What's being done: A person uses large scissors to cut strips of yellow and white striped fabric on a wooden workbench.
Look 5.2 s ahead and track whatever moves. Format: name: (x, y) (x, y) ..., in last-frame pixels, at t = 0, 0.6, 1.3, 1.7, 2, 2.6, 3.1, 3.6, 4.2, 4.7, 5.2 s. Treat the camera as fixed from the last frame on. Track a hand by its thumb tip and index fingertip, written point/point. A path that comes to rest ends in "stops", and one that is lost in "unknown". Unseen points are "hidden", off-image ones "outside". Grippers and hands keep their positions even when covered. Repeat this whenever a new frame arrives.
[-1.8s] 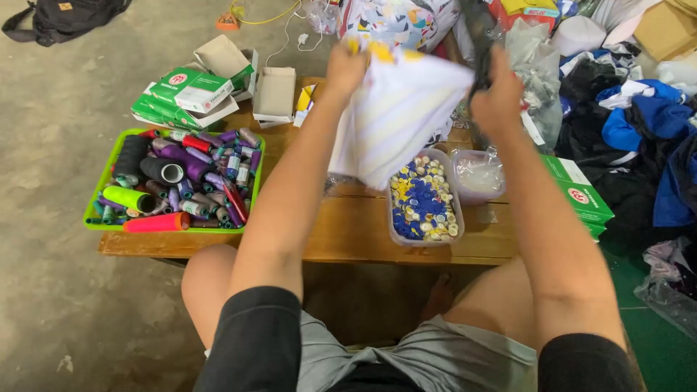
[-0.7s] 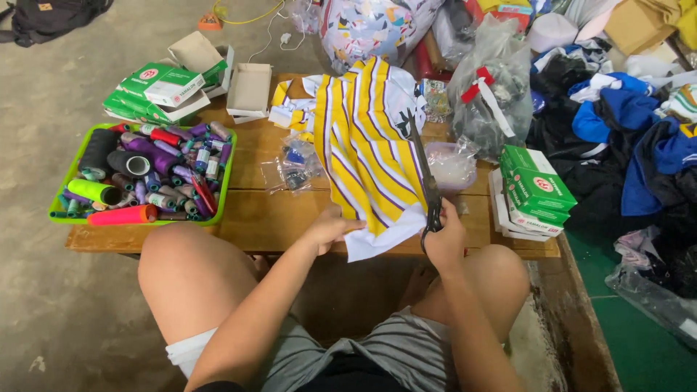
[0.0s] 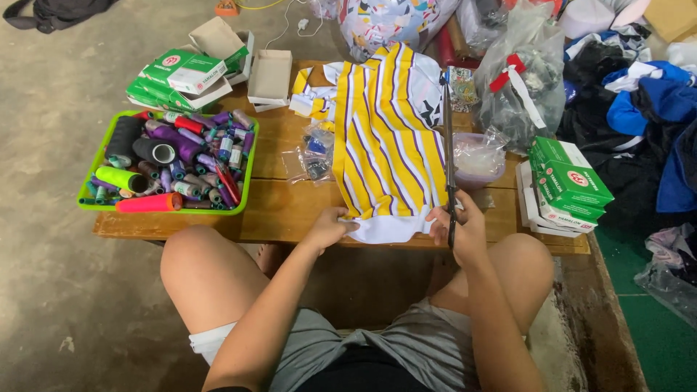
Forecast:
yellow and white striped fabric: (390, 144) (394, 138) (389, 139) (389, 138) (386, 138) (382, 137) (383, 137) (382, 138) (395, 121) (390, 116) (389, 120)
large black scissors: (450, 174) (402, 271) (381, 297) (379, 284) (376, 279) (375, 276) (377, 277) (378, 277) (416, 198) (439, 225) (587, 138)
left hand: (360, 225)/(356, 214) (361, 188)/(369, 184) (352, 194)/(355, 163) (354, 192)/(358, 168) (356, 200)/(356, 162) (359, 217)/(362, 167) (361, 222)/(366, 171) (362, 225)/(368, 173) (388, 158)/(384, 104) (361, 155)/(353, 103) (355, 163)/(355, 132)
right hand: (435, 207)/(445, 188) (417, 319)/(396, 283) (397, 344)/(372, 304) (385, 334)/(371, 299) (386, 332)/(368, 292) (373, 328)/(368, 284) (373, 330)/(369, 287) (369, 322)/(371, 288) (437, 232)/(421, 215) (470, 270)/(445, 238) (550, 173)/(581, 141)

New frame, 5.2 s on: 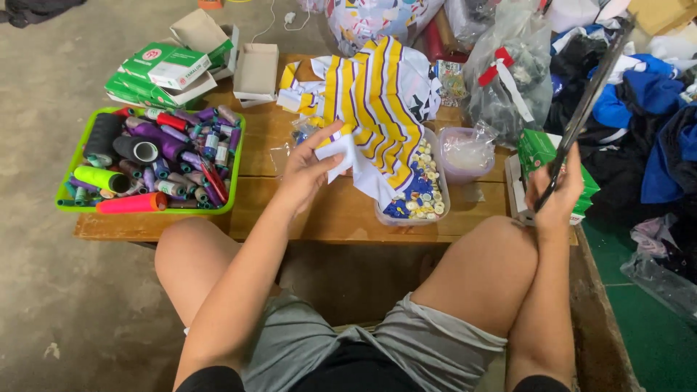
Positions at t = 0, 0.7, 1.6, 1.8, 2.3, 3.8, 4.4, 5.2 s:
yellow and white striped fabric: (377, 113) (360, 118) (358, 120) (360, 119) (360, 120) (359, 122) (358, 121) (350, 125)
large black scissors: (573, 128) (371, 275) (361, 264) (358, 261) (358, 256) (365, 258) (364, 261) (358, 282)
left hand: (344, 158)/(343, 126) (328, 182)/(320, 144) (326, 196)/(321, 149) (329, 201)/(325, 152) (342, 212)/(338, 158) (351, 222)/(346, 162) (343, 197)/(343, 166) (302, 187)/(295, 141)
right hand: (537, 164)/(567, 132) (383, 329)/(368, 286) (383, 313)/(357, 278) (369, 314)/(355, 274) (357, 303)/(354, 262) (358, 305)/(360, 267) (362, 314)/(358, 271) (360, 334)/(363, 283)

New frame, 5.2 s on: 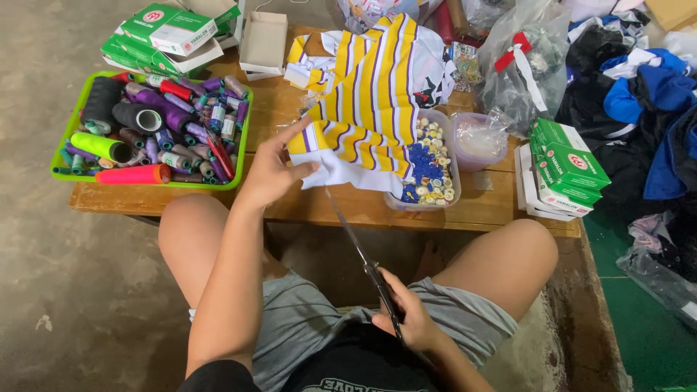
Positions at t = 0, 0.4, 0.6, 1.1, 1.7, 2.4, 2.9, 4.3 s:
large black scissors: (369, 267) (342, 203) (303, 195) (289, 201) (282, 207) (289, 206) (275, 208) (385, 244)
left hand: (318, 167)/(313, 118) (359, 186)/(356, 148) (377, 180)/(365, 163) (365, 188)/(358, 169) (356, 188)/(355, 150) (357, 186)/(358, 151) (356, 190)/(357, 153) (342, 172)/(336, 126)
right hand: (371, 318)/(374, 268) (373, 241)/(360, 195) (346, 217)/(320, 186) (335, 222)/(300, 191) (325, 232)/(302, 206) (324, 238)/(314, 219) (316, 240)/(291, 209) (415, 287)/(382, 257)

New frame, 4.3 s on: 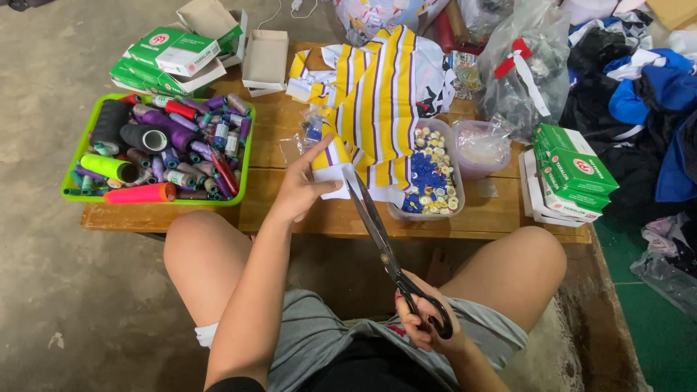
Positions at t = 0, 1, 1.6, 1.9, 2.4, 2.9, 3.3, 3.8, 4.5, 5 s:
large black scissors: (388, 257) (377, 248) (376, 240) (376, 239) (376, 239) (376, 240) (377, 242) (376, 243) (372, 258) (376, 265)
left hand: (343, 185)/(335, 141) (348, 189)/(343, 145) (349, 198)/(342, 142) (355, 203)/(345, 141) (355, 204)/(347, 141) (356, 206)/(347, 143) (357, 208)/(349, 143) (358, 207)/(351, 144) (335, 181)/(338, 161) (343, 204)/(351, 158)
right hand: (419, 300)/(386, 270) (392, 292)/(374, 255) (389, 291)/(373, 253) (388, 288)/(372, 247) (387, 290)/(373, 245) (383, 292)/(377, 248) (384, 295)/(378, 249) (379, 294)/(379, 250) (391, 311)/(373, 270) (403, 311)/(377, 277)

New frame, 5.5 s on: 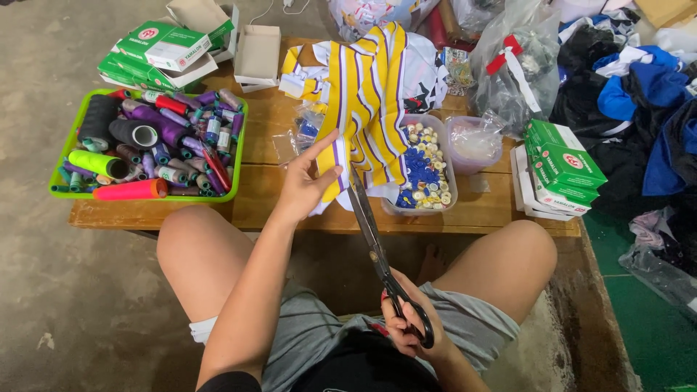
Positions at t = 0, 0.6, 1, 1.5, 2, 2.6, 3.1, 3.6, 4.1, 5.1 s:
large black scissors: (377, 256) (375, 247) (372, 241) (371, 238) (371, 239) (370, 240) (371, 243) (371, 253) (374, 240) (370, 242)
left hand: (343, 171)/(342, 137) (348, 183)/(345, 142) (351, 194)/(350, 145) (355, 198)/(351, 146) (357, 200)/(351, 143) (357, 201)/(351, 144) (335, 163)/(339, 148) (346, 189)/(345, 145) (355, 192)/(345, 140) (351, 199)/(345, 141)
right hand: (404, 304)/(377, 266) (391, 301)/(371, 256) (383, 294)/(369, 248) (378, 293)/(372, 246) (374, 294)/(372, 247) (371, 291)/(373, 246) (374, 296)/(372, 252) (387, 301)/(369, 261) (385, 292)/(370, 246) (375, 293)/(371, 246)

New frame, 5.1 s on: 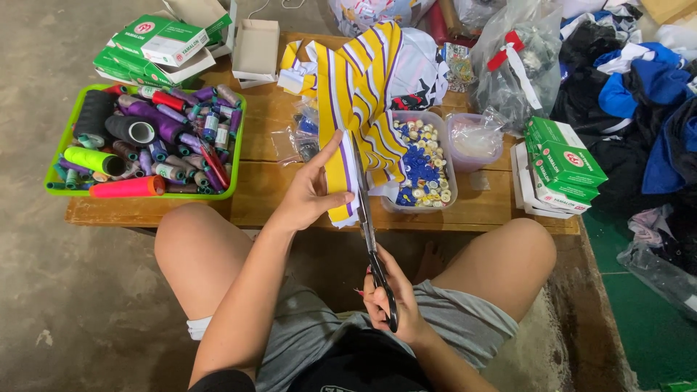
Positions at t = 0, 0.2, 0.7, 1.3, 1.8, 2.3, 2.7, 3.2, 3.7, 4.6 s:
left hand: (351, 197)/(345, 138) (353, 202)/(347, 139) (354, 202)/(347, 139) (353, 207)/(349, 142) (353, 207)/(349, 141) (348, 173)/(343, 150) (347, 188)/(349, 143) (350, 191)/(349, 141) (352, 198)/(346, 138) (353, 200)/(348, 139)
right hand: (375, 292)/(371, 244) (379, 293)/(373, 242) (374, 291)/(374, 243) (380, 293)/(377, 244) (375, 290)/(374, 242) (377, 301)/(375, 251) (386, 299)/(369, 259) (380, 296)/(371, 248) stops

